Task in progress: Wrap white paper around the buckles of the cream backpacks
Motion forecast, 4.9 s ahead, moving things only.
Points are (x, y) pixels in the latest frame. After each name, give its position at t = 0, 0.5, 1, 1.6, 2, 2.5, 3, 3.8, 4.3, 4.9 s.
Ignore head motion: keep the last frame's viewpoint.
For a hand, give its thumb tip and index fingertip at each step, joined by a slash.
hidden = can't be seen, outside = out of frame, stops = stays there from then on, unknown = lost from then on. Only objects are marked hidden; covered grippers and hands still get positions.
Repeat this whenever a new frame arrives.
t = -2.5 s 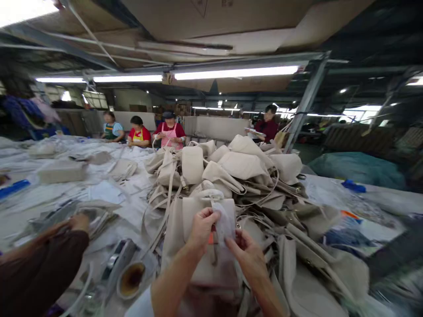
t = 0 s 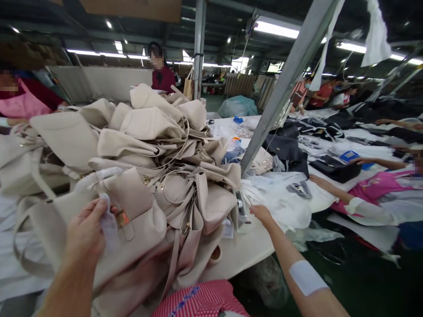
cream backpack with gold clasp: (116, 227) (116, 227) (116, 227) (116, 227) (116, 227) (116, 227) (116, 227) (109, 232) outside outside
white wrapping paper: (109, 225) (111, 225) (101, 212) (87, 224) (92, 243) (99, 247) (97, 269) (106, 247) outside outside
left hand: (110, 196)/(107, 200) (110, 201)/(108, 199) (98, 201)/(104, 205) (87, 226)/(81, 210) (89, 220)/(95, 220) (91, 220)/(86, 232) (103, 224)/(98, 224) (103, 226)/(98, 235) outside outside
right hand: (246, 197)/(247, 199) (249, 205)/(251, 204) (194, 214)/(199, 218) (86, 215)/(104, 216) (86, 224)/(96, 223) (81, 221)/(85, 212) (86, 228)/(79, 215) (104, 193)/(103, 183) outside outside

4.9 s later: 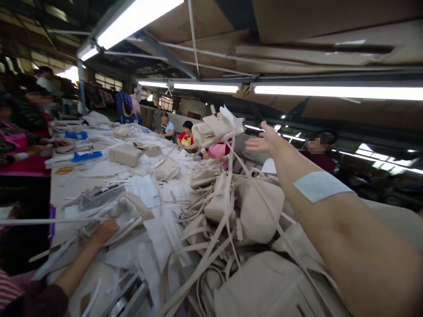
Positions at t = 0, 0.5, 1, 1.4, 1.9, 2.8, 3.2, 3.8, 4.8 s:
cream backpack with gold clasp: (410, 280) (410, 280) (410, 280) (410, 280) (410, 280) (410, 280) (410, 280) (410, 280) outside
left hand: (126, 220)/(119, 233) outside outside unknown
right hand: (263, 123)/(254, 130) outside unknown

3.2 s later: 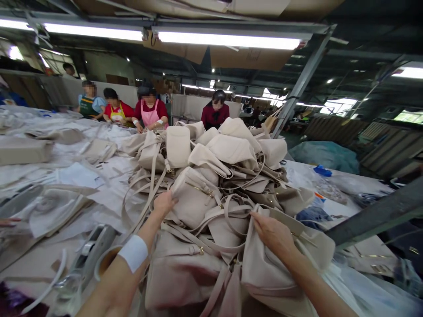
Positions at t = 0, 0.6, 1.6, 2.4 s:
cream backpack with gold clasp: (231, 150) (231, 150) (211, 178) (200, 169)
cream backpack with open flap: (281, 262) (299, 248) stops
cream backpack with back zipper: (193, 198) (188, 209) (188, 219) hidden
left hand: (177, 199)/(173, 197) (167, 214)/(167, 218) (168, 208)/(168, 205) (213, 188)/(209, 182)
right hand: (257, 221)/(251, 215) (241, 178)/(239, 183) (221, 175)/(224, 186) (153, 21)/(161, 65)

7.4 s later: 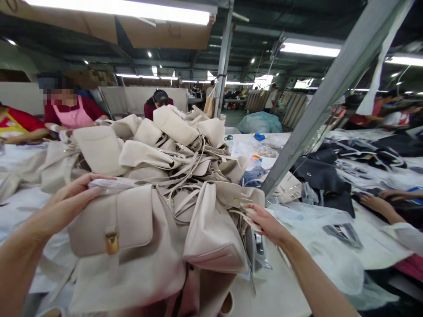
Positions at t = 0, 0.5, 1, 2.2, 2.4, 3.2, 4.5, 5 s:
cream backpack with gold clasp: (126, 247) (109, 264) (91, 261) (96, 310) stops
cream leather tag with gold buckle: (251, 220) (135, 246) (68, 228) (77, 290) (75, 274) (81, 247) (86, 250) (87, 264)
left hand: (104, 183)/(111, 180) (79, 198)/(93, 197) (60, 206)/(68, 212) (52, 242)/(62, 244) (54, 232)/(50, 238) (83, 256)/(77, 251) (76, 281)/(77, 260) (77, 270)/(86, 269)
right hand: (243, 215)/(243, 214) (128, 264)/(151, 264) (45, 228)/(73, 236) (67, 257)/(86, 257) (57, 270)/(71, 257) (69, 254)/(75, 231) (89, 260)/(92, 251) (90, 266)/(98, 253)

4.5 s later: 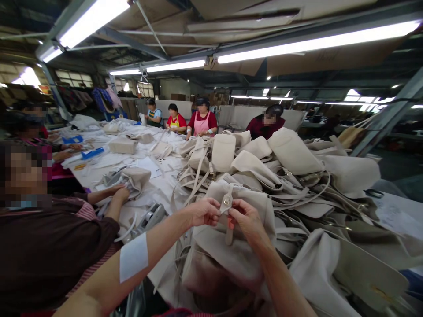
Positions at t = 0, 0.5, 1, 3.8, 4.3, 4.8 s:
cream leather tag with gold buckle: (226, 203) (226, 211) (223, 223) hidden hidden (226, 209)
left hand: (222, 216)/(217, 205) (221, 210)/(224, 214) (227, 198)/(223, 201) unknown
right hand: (228, 210)/(227, 206) (229, 213)/(229, 210) (223, 231)/(220, 229) outside outside outside

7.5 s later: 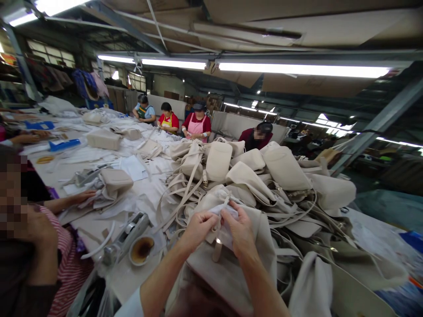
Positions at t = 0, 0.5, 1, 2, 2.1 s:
cream leather tag with gold buckle: (217, 227) (216, 233) (221, 235) (211, 232) (216, 230)
white wrapping paper: (224, 226) (226, 232) (224, 233) (217, 231) (222, 232)
left hand: (218, 221)/(219, 227) (214, 218)/(220, 214) (216, 225)/(213, 209) (218, 206)/(213, 208) (220, 215)/(215, 213)

